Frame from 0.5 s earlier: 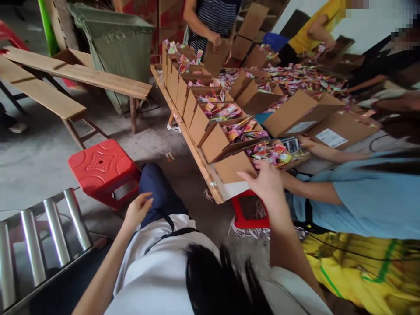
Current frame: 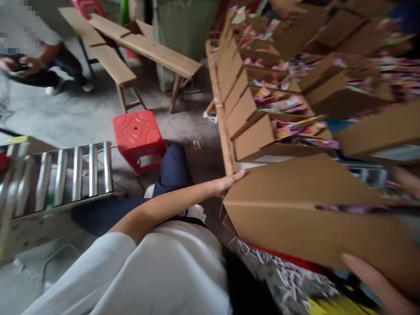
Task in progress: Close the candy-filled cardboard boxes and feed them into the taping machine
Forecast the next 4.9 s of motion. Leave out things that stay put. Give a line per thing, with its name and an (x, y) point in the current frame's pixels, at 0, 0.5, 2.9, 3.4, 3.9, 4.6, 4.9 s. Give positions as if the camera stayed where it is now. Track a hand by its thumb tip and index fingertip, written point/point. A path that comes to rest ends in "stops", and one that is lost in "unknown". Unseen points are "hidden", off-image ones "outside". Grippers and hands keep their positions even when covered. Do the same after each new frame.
candy-filled cardboard box: (302, 208) (215, 155) (131, 144) (133, 141) (140, 149) (136, 141) (134, 140)
left hand: (242, 170)/(249, 182) (170, 147)/(189, 149) (80, 135)/(86, 137) (106, 145)/(107, 148) (134, 154)/(127, 148) (129, 147)/(126, 146) (127, 143)/(124, 129)

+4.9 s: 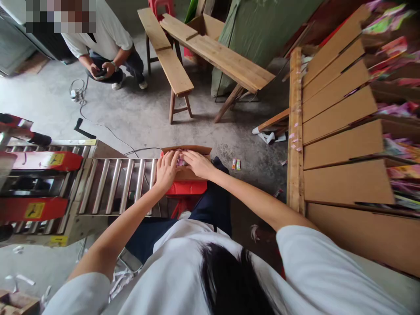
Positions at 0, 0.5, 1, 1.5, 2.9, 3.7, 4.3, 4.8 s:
candy-filled cardboard box: (186, 164) (188, 165) (187, 171) (189, 169) (39, 187) hidden hidden hidden
candy-filled cardboard box: hidden hidden hidden hidden hidden outside outside (260, 234)
left hand: (178, 167)/(179, 153) (180, 171)/(183, 163) (181, 175)/(178, 169) (184, 182)/(186, 154) (134, 214)/(142, 211) (199, 199)/(195, 193) (295, 232)/(299, 265) (205, 176)/(225, 193)
right hand: (188, 166)/(180, 157) (185, 163)/(180, 161) (191, 178)/(189, 167) (198, 182)/(187, 157) (59, 203)/(46, 176) (306, 243)/(301, 238) outside (285, 302)/(282, 303)

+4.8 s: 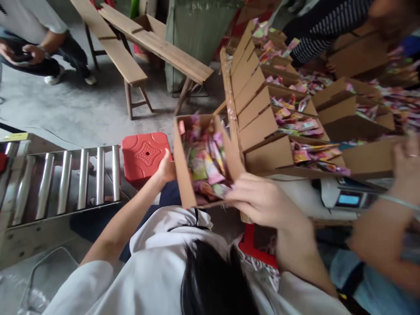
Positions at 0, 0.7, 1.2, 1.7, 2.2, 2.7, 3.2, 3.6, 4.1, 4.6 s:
candy-filled cardboard box: (205, 160) (143, 140) (153, 141) (149, 142) (152, 142) (147, 142) (148, 142) (156, 145) (76, 169) outside
left hand: (167, 150)/(187, 160) (121, 137)/(123, 138) (138, 148)/(140, 145) (143, 148)/(143, 143) (145, 146)/(148, 131) (145, 149)/(148, 151) (144, 146)/(141, 136) (143, 159)/(153, 157) (111, 187)/(131, 190) (108, 195)/(117, 194)
right hand: (226, 198)/(227, 205) (166, 165)/(159, 151) (149, 164)/(146, 156) (149, 151)/(145, 146) (147, 155)/(146, 152) (146, 167)/(151, 139) (148, 171)/(149, 143) (168, 156)/(169, 137) (108, 181)/(87, 160) outside

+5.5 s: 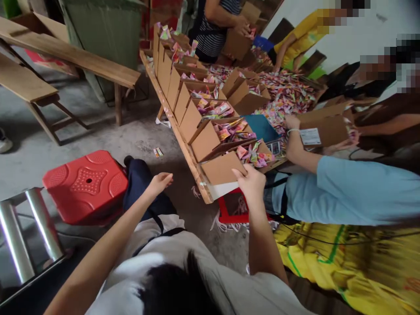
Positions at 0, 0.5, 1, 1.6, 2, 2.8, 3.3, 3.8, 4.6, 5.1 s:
candy-filled cardboard box: (233, 164) (243, 200) (66, 182) (64, 168) (71, 168) (84, 174) (66, 174) (69, 171) outside hidden
left hand: (175, 173)/(173, 178) (181, 173)/(203, 183) unknown
right hand: (234, 169)/(238, 172) (272, 232)/(270, 230) (119, 175)/(125, 181) (96, 188)/(86, 183) (99, 173)/(92, 176) (87, 169)/(83, 160) (107, 194)/(87, 167) (108, 193)/(92, 170) (63, 202)/(42, 175) unknown

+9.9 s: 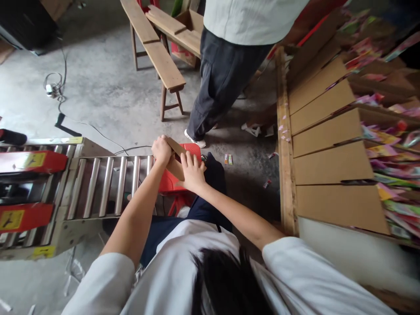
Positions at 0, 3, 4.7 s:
candy-filled cardboard box: hidden outside (205, 169)
left hand: (165, 141)/(168, 139) (167, 214)/(171, 215) (183, 171)/(196, 170)
right hand: (177, 183)/(183, 153) (187, 183)/(186, 181) (223, 210)/(229, 206)

